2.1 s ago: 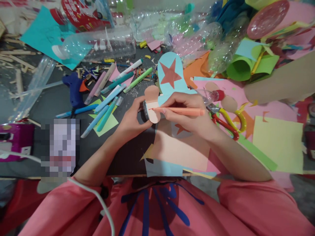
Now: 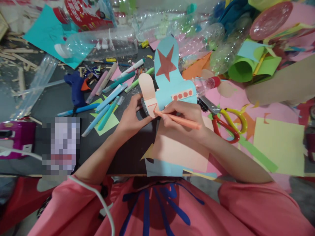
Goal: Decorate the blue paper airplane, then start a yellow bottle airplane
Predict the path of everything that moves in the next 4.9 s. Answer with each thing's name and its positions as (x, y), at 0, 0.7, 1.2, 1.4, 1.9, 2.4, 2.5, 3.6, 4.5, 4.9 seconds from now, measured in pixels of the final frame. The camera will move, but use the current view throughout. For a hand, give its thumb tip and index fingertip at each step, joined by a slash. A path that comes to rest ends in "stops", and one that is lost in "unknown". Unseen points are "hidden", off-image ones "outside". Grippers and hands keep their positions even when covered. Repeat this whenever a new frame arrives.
orange marker: (178, 119) (183, 111) (181, 114) (179, 117) (186, 111) (183, 112) (185, 114) (176, 115) (187, 115) (185, 109)
right hand: (163, 116)/(167, 124) (161, 107)/(167, 114) (160, 114)/(166, 121) (161, 116)/(166, 124) (162, 111)/(167, 117) (161, 110)/(169, 117) (161, 112)/(172, 118) (157, 116)/(160, 120) (162, 115)/(174, 121) (162, 108)/(168, 114)

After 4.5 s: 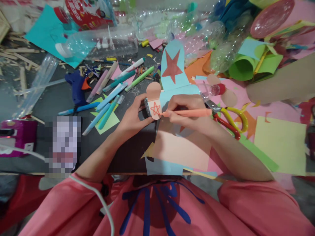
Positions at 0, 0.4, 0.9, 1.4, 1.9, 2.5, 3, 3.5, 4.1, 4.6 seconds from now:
orange marker: (187, 113) (185, 107) (184, 109) (184, 109) (178, 111) (180, 110) (181, 111) (181, 110) (186, 109) (187, 108)
right hand: (162, 113)/(174, 119) (162, 106)/(168, 112) (161, 109)/(166, 114) (161, 108)/(167, 114) (158, 112)/(160, 117) (159, 112)/(161, 116) (160, 111)/(162, 116) (161, 111)/(164, 115) (163, 110)/(169, 115) (164, 108)/(171, 114)

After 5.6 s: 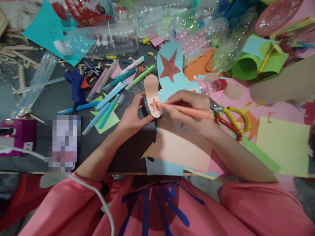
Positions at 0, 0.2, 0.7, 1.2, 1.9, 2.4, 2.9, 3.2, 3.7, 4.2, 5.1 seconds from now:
orange marker: (185, 110) (181, 110) (183, 111) (181, 112) (183, 113) (184, 112) (184, 113) (181, 114) (181, 115) (184, 113) (185, 113)
right hand: (163, 109)/(164, 114) (162, 109)/(161, 113) (162, 109)/(163, 116) (162, 111)/(163, 117) (163, 112)/(166, 118) (163, 111)/(166, 117) (162, 111)/(164, 117) (161, 113)/(163, 120) (162, 114)/(166, 121) (165, 111)/(169, 118) (165, 111)/(170, 118)

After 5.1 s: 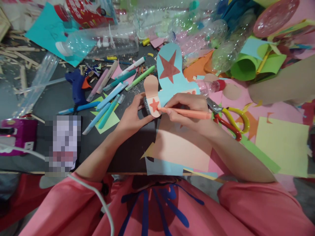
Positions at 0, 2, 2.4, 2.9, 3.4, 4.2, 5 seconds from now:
blue paper bottle airplane with red stars: (179, 93) (157, 82) (150, 112) (150, 108) (147, 106) stops
orange marker: (185, 113) (209, 91) (197, 104) (231, 103) (211, 117) (202, 118) (206, 122)
left hand: (159, 116)/(152, 94) (105, 109)/(117, 105) (142, 113)/(152, 110) (143, 107)/(151, 105) (142, 108)/(148, 107) (147, 109)/(150, 108) (147, 109)/(149, 108)
right hand: (165, 111)/(170, 118) (185, 99)/(182, 77) (180, 116)/(176, 92) (227, 96)/(202, 94) (190, 108)/(186, 107) (177, 115)/(178, 114) (182, 113)/(184, 118)

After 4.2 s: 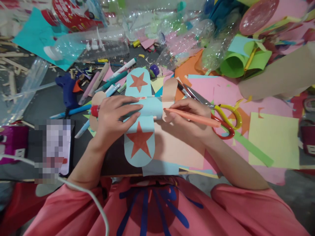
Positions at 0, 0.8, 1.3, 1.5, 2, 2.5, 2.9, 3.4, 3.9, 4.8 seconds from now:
orange marker: (192, 117) (197, 120) (200, 120) (214, 124) (196, 116) (194, 117) (191, 122) (192, 124) (191, 112) (189, 112)
right hand: (168, 115)/(170, 114) (173, 113)/(176, 117) (177, 111)/(180, 117) (185, 113)/(186, 114) (177, 110)/(175, 108) (178, 110)/(174, 110) (175, 113)/(173, 115) (174, 116)/(171, 118) (176, 109)/(172, 103) (176, 109)/(171, 105)

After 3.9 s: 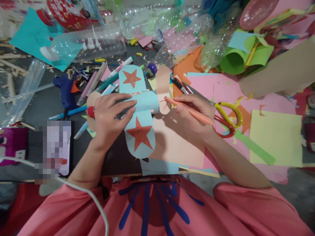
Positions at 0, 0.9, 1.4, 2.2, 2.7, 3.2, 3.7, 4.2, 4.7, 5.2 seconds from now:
orange marker: (190, 111) (188, 111) (188, 117) (189, 112) (190, 114) (194, 119) (190, 115) (183, 117) (192, 119) (195, 112)
right hand: (175, 108)/(170, 102) (174, 108)/(169, 105) (175, 112)/(166, 113) (176, 109)/(170, 104) (177, 109)/(170, 109) (180, 112)/(175, 119) (178, 112)/(173, 108) (171, 114)/(166, 112) (178, 111)/(175, 119) (181, 108)/(176, 106)

